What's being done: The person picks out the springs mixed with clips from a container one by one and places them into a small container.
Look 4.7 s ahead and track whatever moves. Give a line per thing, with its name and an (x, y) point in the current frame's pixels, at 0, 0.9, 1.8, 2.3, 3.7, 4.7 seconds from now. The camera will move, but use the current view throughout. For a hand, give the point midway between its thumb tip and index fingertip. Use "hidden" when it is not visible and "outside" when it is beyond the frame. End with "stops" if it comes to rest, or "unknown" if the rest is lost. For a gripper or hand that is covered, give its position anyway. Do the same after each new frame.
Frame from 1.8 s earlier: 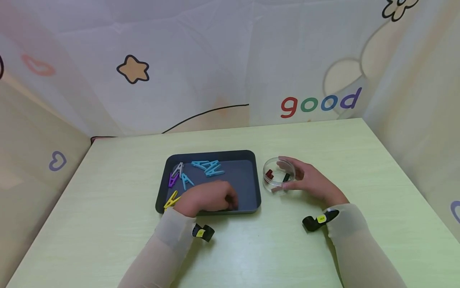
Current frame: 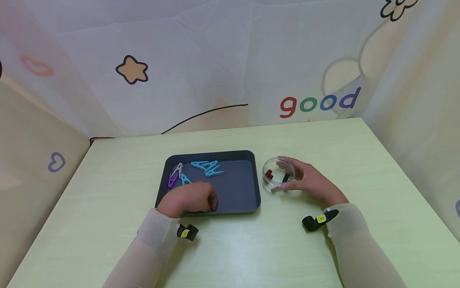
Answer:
short dark brown spring: hidden hidden hidden hidden (226, 167) (237, 169)
left hand: (215, 205) (219, 195) (216, 188) (221, 179) (236, 168) (246, 170)

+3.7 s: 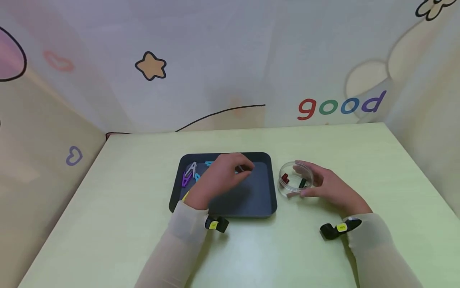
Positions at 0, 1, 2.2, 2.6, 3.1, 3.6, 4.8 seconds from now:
short dark brown spring: (242, 169) (254, 171) (266, 166) (271, 165) (275, 165) (279, 165) (287, 170)
left hand: (252, 170) (263, 172) (276, 168) (282, 168) (286, 168) (291, 168) (295, 172)

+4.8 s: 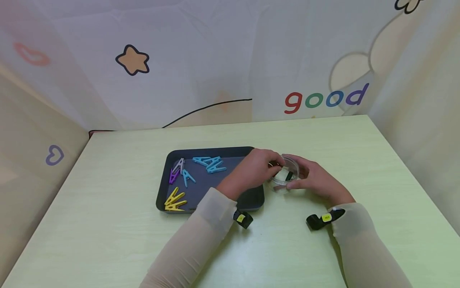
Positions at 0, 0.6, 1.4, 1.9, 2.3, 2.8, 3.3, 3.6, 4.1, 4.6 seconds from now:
short dark brown spring: (275, 164) (275, 165) (283, 167) (290, 176) stops
left hand: (282, 166) (282, 167) (281, 166) (278, 165) (276, 166) (272, 168) (267, 170) (263, 171) (256, 173) (249, 174)

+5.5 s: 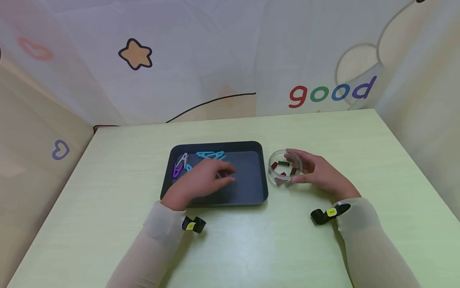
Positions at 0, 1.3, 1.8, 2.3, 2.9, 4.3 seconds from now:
left hand: (238, 175) (222, 190) (218, 196) (210, 197) (208, 197) (219, 190)

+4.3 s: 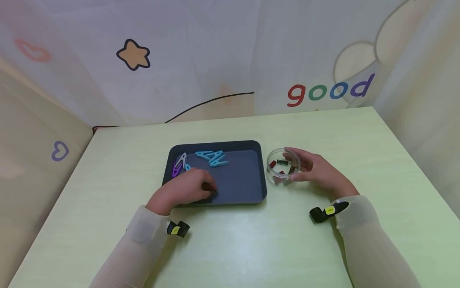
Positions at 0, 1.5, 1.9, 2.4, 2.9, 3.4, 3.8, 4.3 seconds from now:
long dark brown spring: (208, 188) (226, 177) (235, 175) (241, 173) (247, 168) (251, 166) (253, 164) (258, 160)
left hand: (218, 190) (233, 177) (242, 175) (248, 171) (254, 167) (259, 165) (260, 163) (265, 160)

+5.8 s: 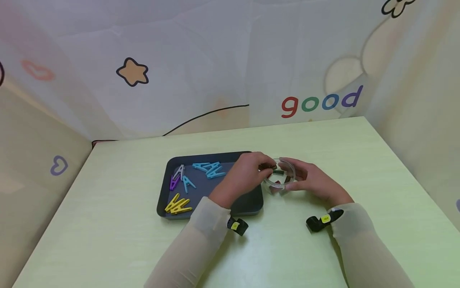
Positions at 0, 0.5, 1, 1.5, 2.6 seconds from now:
long dark brown spring: (268, 166) (272, 167) (275, 168) (274, 167) (273, 178)

